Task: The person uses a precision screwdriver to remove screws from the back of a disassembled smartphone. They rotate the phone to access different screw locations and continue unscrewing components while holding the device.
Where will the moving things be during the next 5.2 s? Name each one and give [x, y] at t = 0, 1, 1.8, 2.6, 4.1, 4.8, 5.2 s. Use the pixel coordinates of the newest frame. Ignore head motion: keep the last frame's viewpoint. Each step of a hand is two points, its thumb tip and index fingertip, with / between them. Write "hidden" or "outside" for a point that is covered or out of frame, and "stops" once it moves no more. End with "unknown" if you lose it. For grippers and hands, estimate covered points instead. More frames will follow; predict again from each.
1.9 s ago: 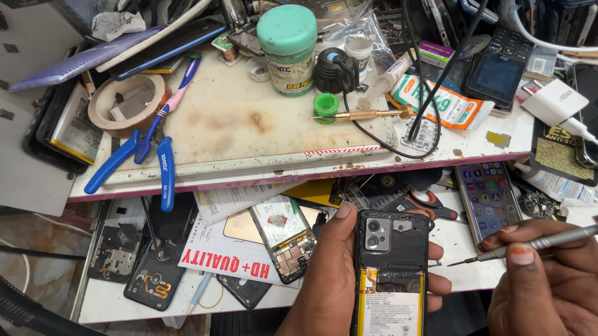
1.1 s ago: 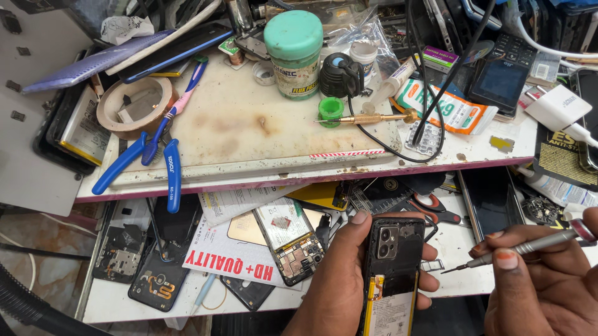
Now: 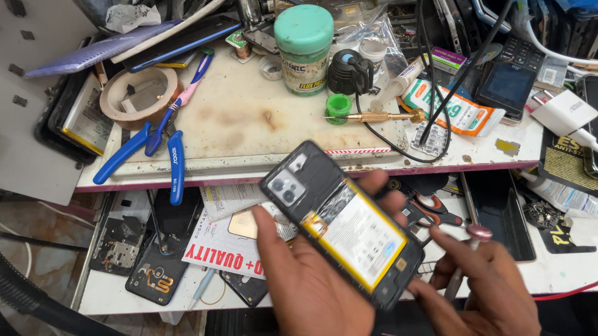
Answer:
black smartphone with exposed battery: [342, 225] [333, 219] [329, 218] [324, 218] [330, 213] [327, 213] [317, 212]
silver precision screwdriver with red cap: [462, 264] [463, 270] [450, 277] [452, 275] [457, 264] [454, 263] [468, 261]
left hand: [254, 218]/[332, 165] [286, 220]/[341, 189] [291, 234]/[335, 193] [290, 233]/[329, 197] [304, 232]/[337, 193] [301, 232]/[334, 196] [287, 230]/[325, 191]
right hand: [413, 283]/[439, 233] [439, 279]/[536, 225] [447, 286]/[505, 250] [439, 257]/[458, 234] [443, 264]/[493, 205] [445, 269]/[498, 211] [464, 261]/[515, 215]

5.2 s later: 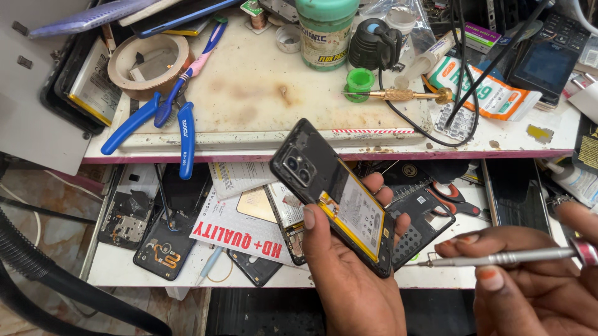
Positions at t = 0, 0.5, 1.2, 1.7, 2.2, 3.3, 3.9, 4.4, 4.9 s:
black smartphone with exposed battery: [334, 197] [301, 194] [299, 194] [312, 194] [319, 193] [332, 195] [335, 193] stops
silver precision screwdriver with red cap: [500, 258] [473, 198] [487, 196] [501, 271] [480, 276] [483, 275] [486, 276] [483, 266] [485, 269]
left hand: [301, 215]/[342, 175] [265, 215]/[310, 166] [262, 213]/[311, 165] [269, 211]/[323, 160] [277, 211]/[331, 166] [297, 210]/[343, 171] [299, 206]/[344, 164] [299, 208]/[341, 167] [302, 209]/[347, 168]
right hand: [497, 257]/[558, 209] [426, 226]/[491, 158] [450, 217]/[510, 158] [460, 271]/[476, 251] [453, 283]/[459, 262] [475, 280]/[513, 238] [483, 269]/[545, 216] [470, 280]/[540, 224] [472, 270]/[520, 208]

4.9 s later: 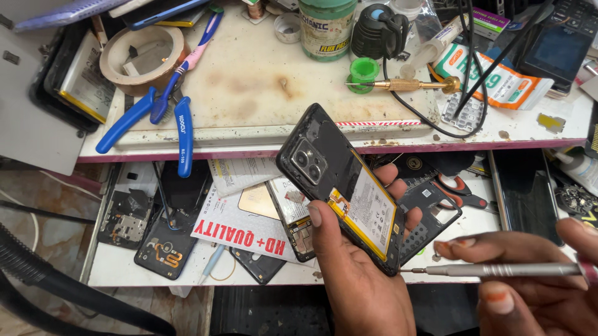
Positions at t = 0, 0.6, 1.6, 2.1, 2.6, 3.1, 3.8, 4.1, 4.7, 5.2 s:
black smartphone with exposed battery: [340, 189] [337, 188] [344, 196] [349, 194] [353, 198] [352, 198] stops
silver precision screwdriver with red cap: [499, 271] [519, 266] [506, 274] [509, 251] [514, 257] [510, 254] [506, 258] [508, 254] [530, 243] [522, 259]
left hand: [307, 210]/[352, 166] [298, 214]/[344, 162] [307, 219]/[359, 170] [310, 210]/[361, 166] [315, 217]/[367, 172] [316, 219]/[361, 172] [317, 218]/[364, 171] [313, 218]/[363, 172] [306, 216]/[361, 168] [314, 223]/[368, 177]
right hand: [485, 271]/[536, 206] [516, 263]/[508, 248] [487, 262]/[547, 226] [490, 243]/[554, 179] [501, 258]/[573, 201] [499, 261]/[575, 202] [494, 259]/outside [500, 254]/[505, 244] [529, 251]/[586, 209] [510, 253]/[592, 212]

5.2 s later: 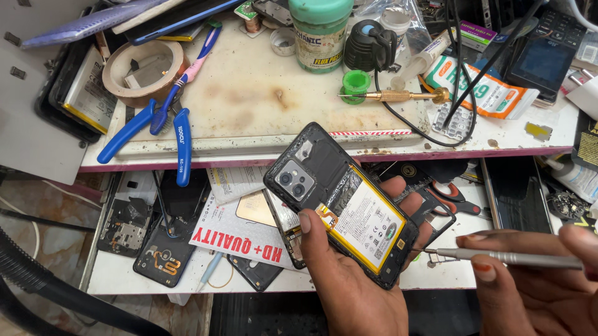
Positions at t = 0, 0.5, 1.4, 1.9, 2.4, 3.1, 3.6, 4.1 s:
right hand: [492, 251]/[565, 212] [487, 252]/[557, 218] [489, 260]/[564, 221] [490, 262]/[565, 218] [485, 259]/[565, 214] [487, 247]/[567, 204] [499, 251]/[555, 216] [483, 254]/[541, 216]

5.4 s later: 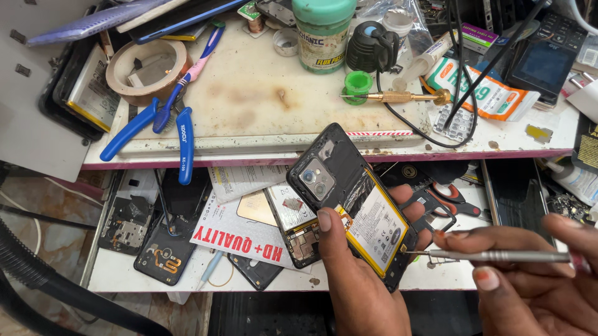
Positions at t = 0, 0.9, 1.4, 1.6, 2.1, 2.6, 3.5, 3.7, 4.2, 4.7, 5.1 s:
silver precision screwdriver with red cap: [495, 256] [500, 268] [498, 267] [501, 264] [496, 259] [496, 261] [536, 235] [537, 243] [529, 250] [519, 253] [501, 262]
left hand: [316, 214]/[372, 183] [321, 214]/[379, 186] [315, 222]/[371, 186] [311, 223]/[367, 182] [310, 219]/[365, 179] [312, 222]/[367, 184] [294, 225]/[350, 178] [290, 221]/[359, 173] [290, 218]/[362, 173] [298, 223]/[367, 178] [296, 218]/[369, 182]
right hand: [495, 271]/[561, 226] [484, 266]/[523, 227] [483, 263]/[584, 218] [485, 266]/[570, 216] [484, 260]/[565, 210] [481, 259]/[571, 211] [544, 233]/[534, 224] [544, 240]/[535, 235] [515, 246]/[519, 241] [511, 267]/[542, 241] [500, 257]/[517, 238]

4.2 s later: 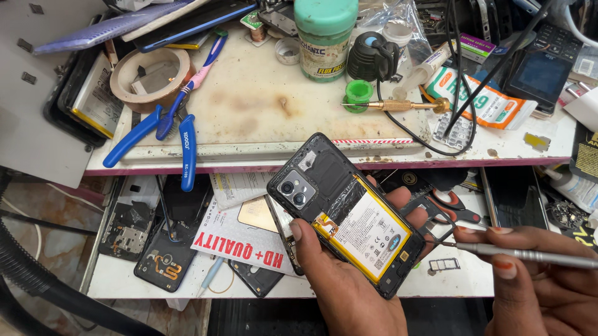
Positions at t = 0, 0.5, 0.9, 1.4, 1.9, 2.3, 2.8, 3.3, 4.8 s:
black smartphone with exposed battery: [346, 215] [348, 216] [349, 220] [352, 215] [353, 216] [353, 216] [353, 215] [352, 215] [368, 210]
silver precision screwdriver with red cap: [523, 254] [514, 257] [496, 266] [512, 257] [507, 253] [509, 247] [510, 244] [507, 245] [457, 247]
left hand: [289, 222]/[360, 178] [296, 227]/[365, 183] [295, 222]/[367, 187] [300, 214]/[366, 183] [302, 215]/[366, 184] [302, 215]/[365, 185] [302, 212]/[367, 183] [302, 212]/[366, 184] [326, 218]/[385, 195]
right hand: [509, 251]/[513, 246] [506, 271]/[536, 246] [495, 261]/[511, 242] [500, 271]/[553, 235] [508, 255]/[568, 216] [502, 251]/[564, 205] [504, 250]/[566, 203] [499, 247]/[561, 199] [430, 260]/[496, 193]

